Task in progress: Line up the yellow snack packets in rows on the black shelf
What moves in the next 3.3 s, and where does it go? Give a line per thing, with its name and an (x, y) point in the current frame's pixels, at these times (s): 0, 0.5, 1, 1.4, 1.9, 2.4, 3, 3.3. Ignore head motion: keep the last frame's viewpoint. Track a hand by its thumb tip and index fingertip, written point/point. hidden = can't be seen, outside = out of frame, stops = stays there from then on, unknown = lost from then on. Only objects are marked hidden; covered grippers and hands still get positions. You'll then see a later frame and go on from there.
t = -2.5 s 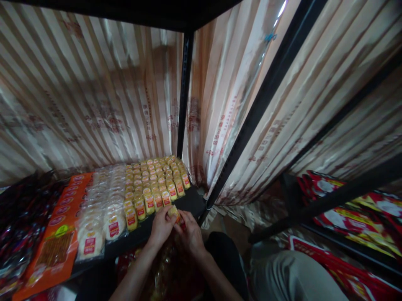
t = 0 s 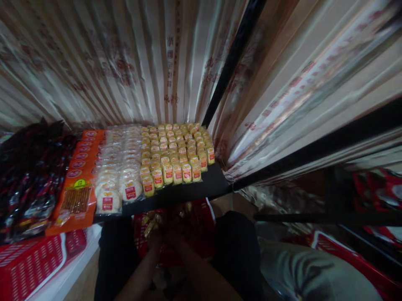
yellow snack packet: hidden hidden (168, 230) (177, 214) (165, 190) (162, 186) (158, 184) (158, 186)

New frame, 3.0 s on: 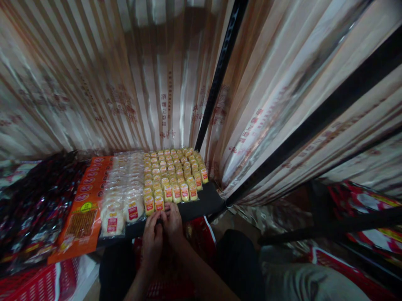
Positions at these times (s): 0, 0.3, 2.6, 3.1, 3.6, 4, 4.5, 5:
yellow snack packet: hidden hidden (165, 246) (175, 237) (178, 230) (179, 218) (171, 201) (171, 200)
left hand: (159, 224)/(162, 214) (159, 224)/(163, 213) (162, 249)/(161, 248) (168, 249)/(168, 237) (182, 237)/(179, 232) (178, 222)/(174, 220) (168, 219)/(166, 212) (167, 219)/(166, 213)
right hand: (164, 211)/(163, 208) (164, 212)/(163, 208) (177, 248)/(170, 242) (183, 234)/(182, 225) (182, 222)/(180, 218) (179, 224)/(180, 213) (171, 206)/(175, 202) (169, 206)/(171, 204)

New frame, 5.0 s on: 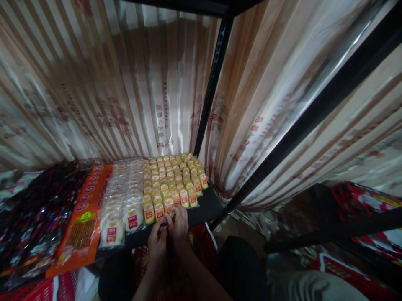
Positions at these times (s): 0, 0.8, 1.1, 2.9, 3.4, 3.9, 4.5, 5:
yellow snack packet: hidden hidden hidden hidden (170, 251) (183, 240) (181, 208) (178, 206)
right hand: (168, 213)/(170, 211) (169, 215)/(168, 214) (170, 216)/(168, 214) (172, 258)/(170, 260) (175, 262)/(172, 248) (183, 247)/(183, 232) (181, 212)/(184, 202) (181, 212)/(182, 209)

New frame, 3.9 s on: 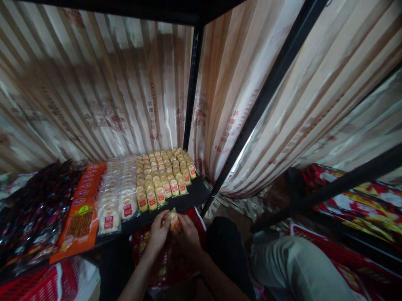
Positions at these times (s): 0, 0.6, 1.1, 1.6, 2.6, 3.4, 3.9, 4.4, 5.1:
yellow snack packet: (174, 221) (172, 195) (169, 193) stops
yellow snack packet: hidden hidden hidden hidden hidden hidden hidden (167, 231) (174, 224)
left hand: (169, 217)/(169, 212) (168, 206)/(168, 201) (166, 208)/(167, 201) (166, 206)/(168, 200) (166, 227)/(171, 223) (157, 252)/(156, 261) (165, 247)/(169, 244) (165, 243)/(164, 229) (174, 227)/(169, 225)
right hand: (173, 226)/(174, 214) (171, 198)/(174, 190) (171, 198)/(173, 196) (171, 199)/(170, 199) (174, 217)/(170, 215) unknown

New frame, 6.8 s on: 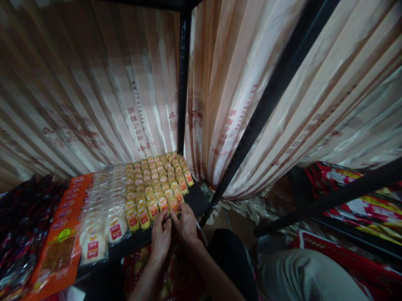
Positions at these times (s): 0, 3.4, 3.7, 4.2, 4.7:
yellow snack packet: hidden hidden (179, 242) (192, 214) (190, 191)
left hand: (168, 219)/(168, 211) (169, 271)/(173, 266) (176, 258)/(178, 249) (187, 223)/(190, 217) (191, 204)/(189, 197)
right hand: (174, 211)/(176, 205) (169, 255)/(169, 257) (179, 252)/(180, 244) (193, 222)/(195, 211) (191, 197)/(193, 188)

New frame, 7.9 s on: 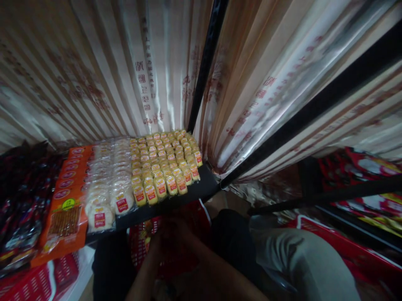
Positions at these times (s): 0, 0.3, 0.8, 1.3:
yellow snack packet: hidden hidden (175, 234) (190, 214)
left hand: (168, 223)/(173, 228) (167, 229)/(170, 230) (179, 230)/(179, 230) (192, 213)/(185, 208)
right hand: (171, 222)/(166, 223) (178, 231)/(169, 227) (180, 242)/(177, 232) (190, 224)/(187, 217)

